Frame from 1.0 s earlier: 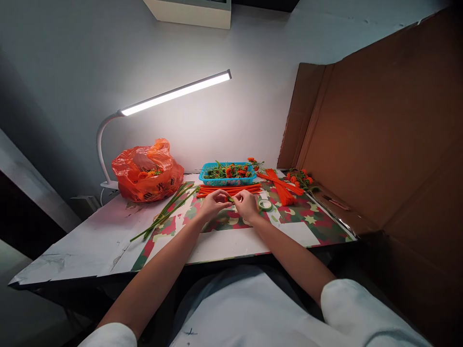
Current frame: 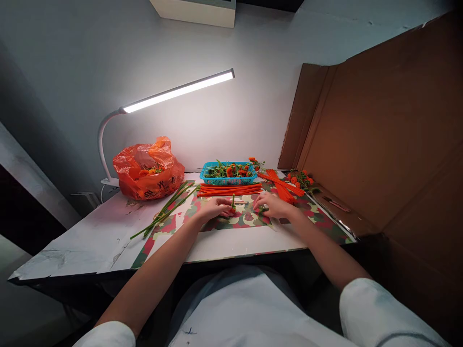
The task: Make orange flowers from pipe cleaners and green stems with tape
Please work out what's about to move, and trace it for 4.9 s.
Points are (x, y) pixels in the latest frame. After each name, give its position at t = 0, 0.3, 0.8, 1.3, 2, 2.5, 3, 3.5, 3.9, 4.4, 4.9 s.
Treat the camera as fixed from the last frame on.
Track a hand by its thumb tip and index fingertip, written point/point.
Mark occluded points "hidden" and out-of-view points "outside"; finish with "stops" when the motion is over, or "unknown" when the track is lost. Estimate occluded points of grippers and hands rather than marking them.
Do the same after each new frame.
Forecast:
orange pipe-cleaner flower with green stem: (233, 205) (233, 206) (235, 206) (234, 206) (235, 205) (236, 206) (237, 204) (237, 201) (238, 199) stops
roll of green floral tape: (263, 209) (251, 214) (246, 209) hidden hidden hidden hidden hidden hidden (248, 217) (249, 216)
left hand: (235, 209)/(234, 206) (235, 212)/(233, 206) (233, 214)/(234, 206) (238, 208)/(234, 208) (237, 207)/(233, 208) (237, 207)/(233, 209) (237, 204)/(231, 204) (237, 201)/(236, 204) (241, 204)/(240, 200) (243, 203)/(239, 198) (239, 199)/(236, 199)
right hand: (263, 212)/(256, 212) (247, 217)/(248, 216) (240, 207)/(240, 209) (237, 206)/(236, 208) (236, 206)/(236, 208) (236, 207)/(237, 208) (236, 204)/(238, 207) (236, 202)/(237, 203) (238, 197)/(237, 198) stops

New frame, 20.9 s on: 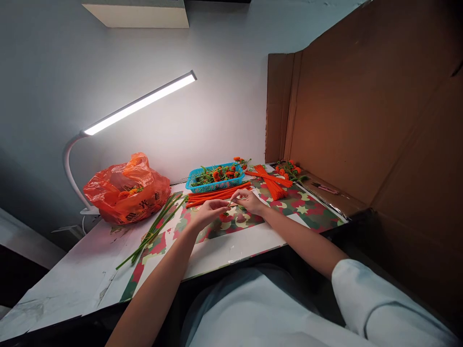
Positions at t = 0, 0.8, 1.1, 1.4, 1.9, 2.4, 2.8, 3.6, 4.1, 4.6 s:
orange pipe-cleaner flower with green stem: (226, 207) (226, 208) (221, 216) (223, 213) (221, 217) (223, 219) (222, 221) (228, 204) stops
small green leaf sprig: hidden hidden hidden hidden hidden hidden hidden (207, 176) (213, 194) (222, 202)
left hand: (230, 208)/(232, 206) (232, 207)/(230, 210) (232, 211)/(231, 219) (231, 211)/(229, 214) (231, 209)/(230, 216) (227, 209)/(226, 216) (228, 211)/(223, 218) (217, 183)/(208, 187) (211, 185)/(215, 190) (218, 197)/(224, 190)
right hand: (231, 199)/(232, 201) (229, 203)/(230, 206) (229, 206)/(228, 207) (229, 206)/(229, 208) (230, 205)/(227, 207) (229, 205)/(229, 207) (229, 208)/(229, 213) (229, 201)/(230, 206) (227, 207)/(223, 199) (224, 208)/(223, 200)

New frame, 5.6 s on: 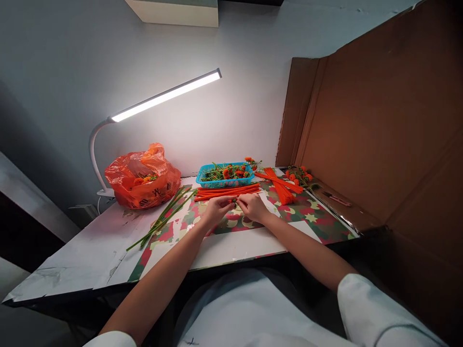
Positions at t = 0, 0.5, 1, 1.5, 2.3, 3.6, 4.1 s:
left hand: (237, 205)/(238, 199) (233, 198)/(232, 196) (235, 202)/(238, 194) (235, 199)/(237, 194) (237, 201)/(239, 199) (231, 196)/(231, 195) (232, 196)/(231, 197)

